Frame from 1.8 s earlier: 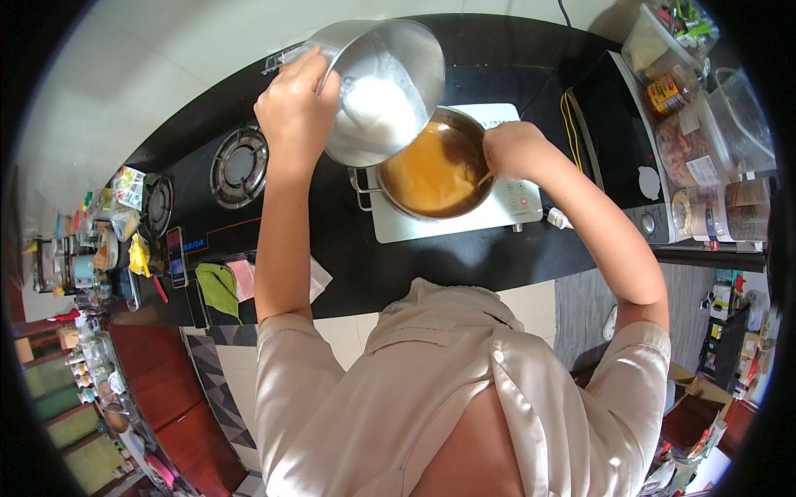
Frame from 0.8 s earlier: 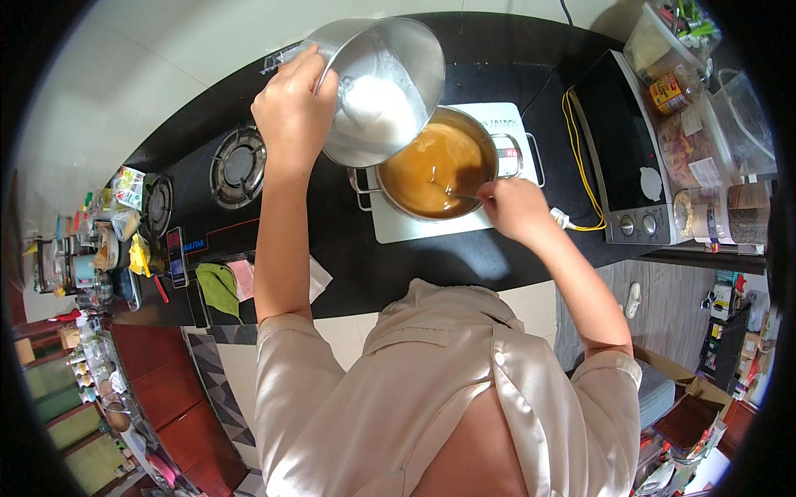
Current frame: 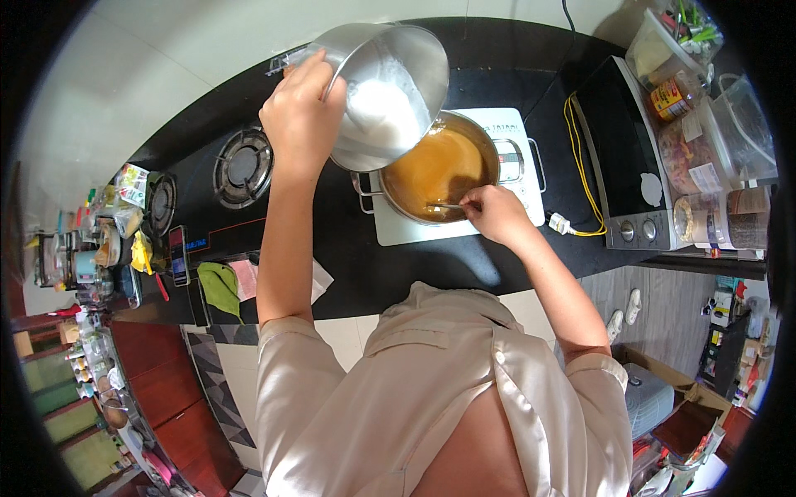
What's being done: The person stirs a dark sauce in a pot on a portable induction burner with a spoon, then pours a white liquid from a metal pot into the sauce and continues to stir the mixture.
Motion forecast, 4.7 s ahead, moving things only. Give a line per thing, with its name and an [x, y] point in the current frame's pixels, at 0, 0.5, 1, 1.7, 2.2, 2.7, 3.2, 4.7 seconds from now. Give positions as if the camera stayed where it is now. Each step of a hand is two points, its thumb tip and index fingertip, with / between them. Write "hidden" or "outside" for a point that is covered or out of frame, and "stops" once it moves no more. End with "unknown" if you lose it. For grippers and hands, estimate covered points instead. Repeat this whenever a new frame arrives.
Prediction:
large steel pot with white residue: [378, 96] [379, 97] [378, 96] [381, 95] [382, 97] [390, 94] [401, 96] [418, 107]
long metal spoon: [455, 206] [476, 181] [479, 185] [470, 167] [454, 143] [425, 129] [426, 140] [471, 196]
left hand: [329, 77]/[311, 96] [331, 80]/[313, 99] [332, 81]/[314, 100] [338, 83]/[318, 104] [346, 92]/[323, 113] [367, 112]/[355, 122] [372, 115]/[369, 124] [395, 158]/[381, 171]
right hand: [471, 208]/[466, 207] [506, 204]/[501, 194] [510, 208]/[506, 197] [498, 180]/[497, 175] [489, 157]/[486, 155] [451, 136]/[451, 139] [450, 152]/[452, 151] [490, 206]/[491, 201]

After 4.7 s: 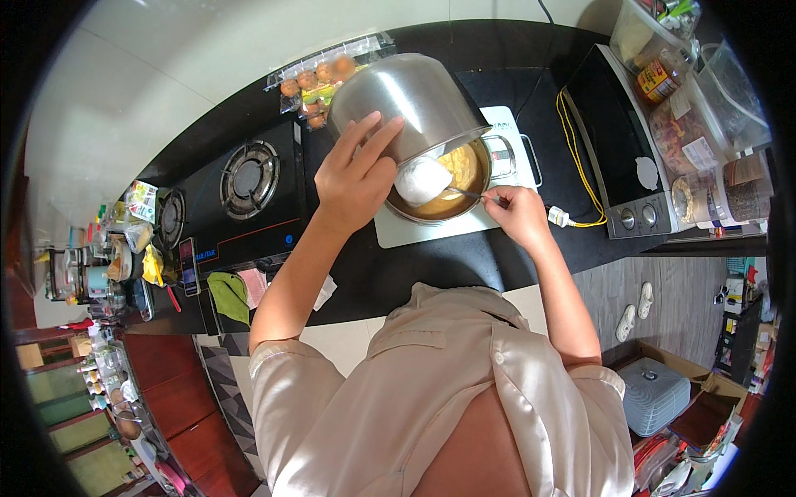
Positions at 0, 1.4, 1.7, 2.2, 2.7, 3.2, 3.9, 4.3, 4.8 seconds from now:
large steel pot with white residue: [404, 109] [365, 101] [360, 100] [367, 96] [373, 95] [379, 94] stops
long metal spoon: [468, 194] [440, 174] [463, 167] [479, 171] [418, 101] [427, 143] [427, 141] [408, 120] [420, 137]
left hand: [386, 159]/[373, 172] [332, 145]/[324, 161] [328, 143]/[321, 159] [333, 127]/[326, 142] unknown
right hand: [486, 203]/[487, 198] [474, 200]/[468, 192] [501, 186]/[499, 184] [514, 184]/[504, 174] [441, 118]/[437, 111] [457, 157]/[450, 146] [457, 145]/[450, 140] [435, 135]/[433, 132] [446, 142]/[440, 136]

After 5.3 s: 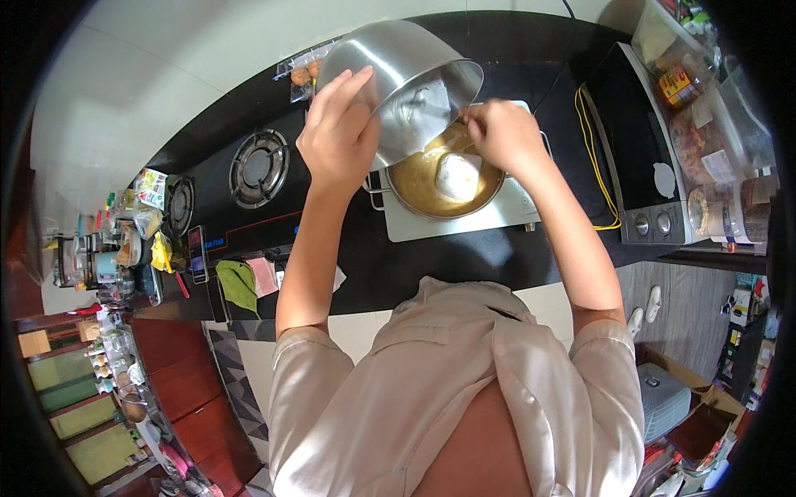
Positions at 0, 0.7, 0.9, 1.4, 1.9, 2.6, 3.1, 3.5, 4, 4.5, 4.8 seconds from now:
large steel pot with white residue: [399, 87] [408, 84] [406, 87] [409, 87] [406, 87] [393, 75] [388, 82] [386, 84] [369, 81] [340, 85] [336, 89]
long metal spoon: [444, 111] [443, 122] [444, 110] [458, 134] [464, 155] [468, 166] [482, 155] [488, 153] [480, 175] [499, 178] [496, 178]
left hand: [364, 116]/[353, 130] [373, 115]/[364, 129] [373, 119]/[364, 133] [371, 120]/[362, 134] [367, 117]/[358, 133] [341, 100]/[330, 125] [329, 99]/[318, 126] [322, 98]/[313, 125] [296, 98]/[291, 122] [277, 116]/[270, 135] [277, 123]/[275, 127]
right hand: [474, 123]/[466, 116] [475, 136]/[467, 129] [475, 127]/[467, 120] [488, 155]/[481, 146] [497, 177]/[489, 165] [496, 181]/[489, 173] [515, 182]/[509, 171] [519, 178]/[513, 170] [516, 197]/[508, 186] [537, 202]/[530, 193] [535, 202]/[529, 193]

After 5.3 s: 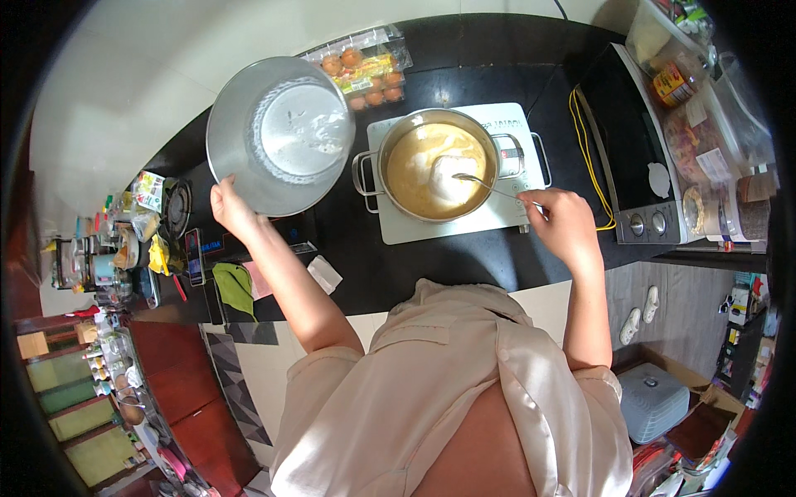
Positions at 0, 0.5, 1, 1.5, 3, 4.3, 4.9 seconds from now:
large steel pot with white residue: [282, 135] [275, 170] [282, 169] [287, 168] stops
long metal spoon: [495, 190] [472, 163] [457, 176] [493, 181] [461, 126] [482, 160] [468, 187]
left hand: [229, 176]/[232, 188] [229, 209]/[235, 230] [235, 206]/[241, 229] [237, 202]/[243, 226] stops
right hand: [531, 207]/[523, 197] [499, 179]/[499, 177] [481, 193]/[485, 196] [519, 188]/[519, 186] [480, 128]/[483, 130] [514, 166]/[510, 163] [499, 190]/[497, 187]

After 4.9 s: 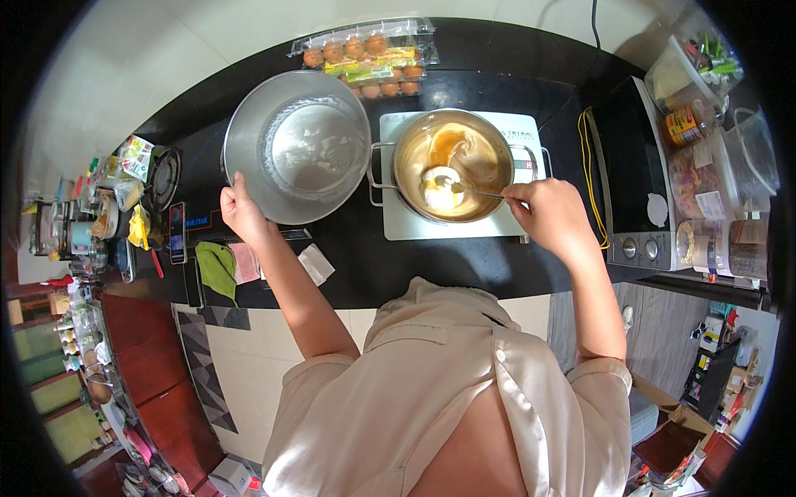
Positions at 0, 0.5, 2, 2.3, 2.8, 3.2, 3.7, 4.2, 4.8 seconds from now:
large steel pot with white residue: [297, 147] [298, 147] [299, 146] [298, 146] [299, 147] [298, 148] [298, 146] [297, 144] [352, 89]
long metal spoon: [483, 193] [460, 175] [460, 195] [445, 147] [504, 167] [457, 188] [482, 151] [487, 183] [490, 164]
left hand: [236, 173]/[239, 202] [236, 174]/[239, 203] [236, 172]/[241, 201] [236, 172]/[239, 201] [237, 172]/[239, 202] [236, 173]/[239, 202] [235, 173]/[239, 201] [234, 171]/[238, 200] [266, 93]/[265, 134]
right hand: [513, 200]/[511, 197] [484, 189]/[482, 182] [479, 200]/[476, 197] [460, 147]/[462, 148] [523, 158]/[522, 156] [467, 191]/[469, 189] [512, 167]/[511, 164] [511, 195]/[510, 194] [524, 179]/[522, 179]

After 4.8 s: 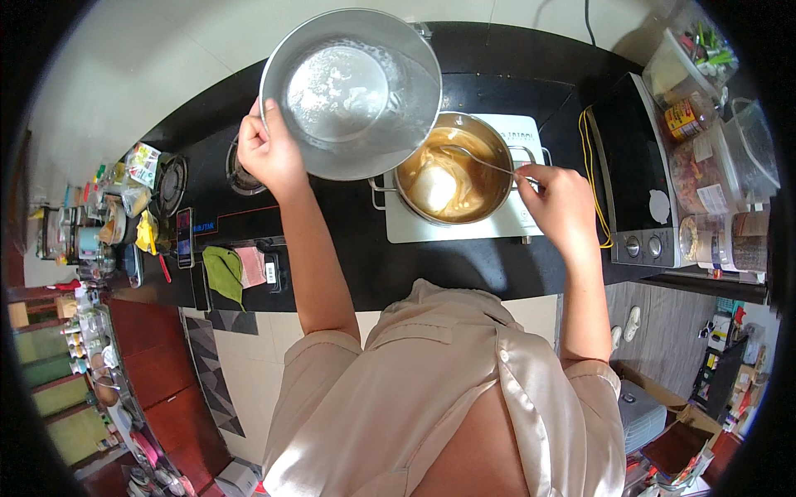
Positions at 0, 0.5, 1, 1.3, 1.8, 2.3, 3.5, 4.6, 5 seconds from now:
large steel pot with white residue: [351, 94] [404, 84] [343, 89] [304, 123] [231, 146] [229, 141] stops
long metal spoon: [489, 165] [486, 175] [515, 190] [504, 189] [502, 196] [497, 182] [498, 145] [449, 150] [512, 167]
left hand: [268, 101]/[267, 141] [332, 76]/[325, 116] [272, 109]/[275, 122] [245, 155]/[249, 155] [186, 185]/[191, 188] [189, 166]/[191, 168] [382, 235]/[379, 237] [383, 217]/[379, 215] [389, 255]/[381, 248]
right hand: [523, 178]/[521, 179] [520, 191]/[519, 191] [543, 209]/[543, 206] [532, 211]/[531, 205] [528, 204]/[522, 198] [506, 185]/[503, 177] [509, 143]/[503, 141] [451, 155]/[446, 147] [513, 149]/[518, 160]

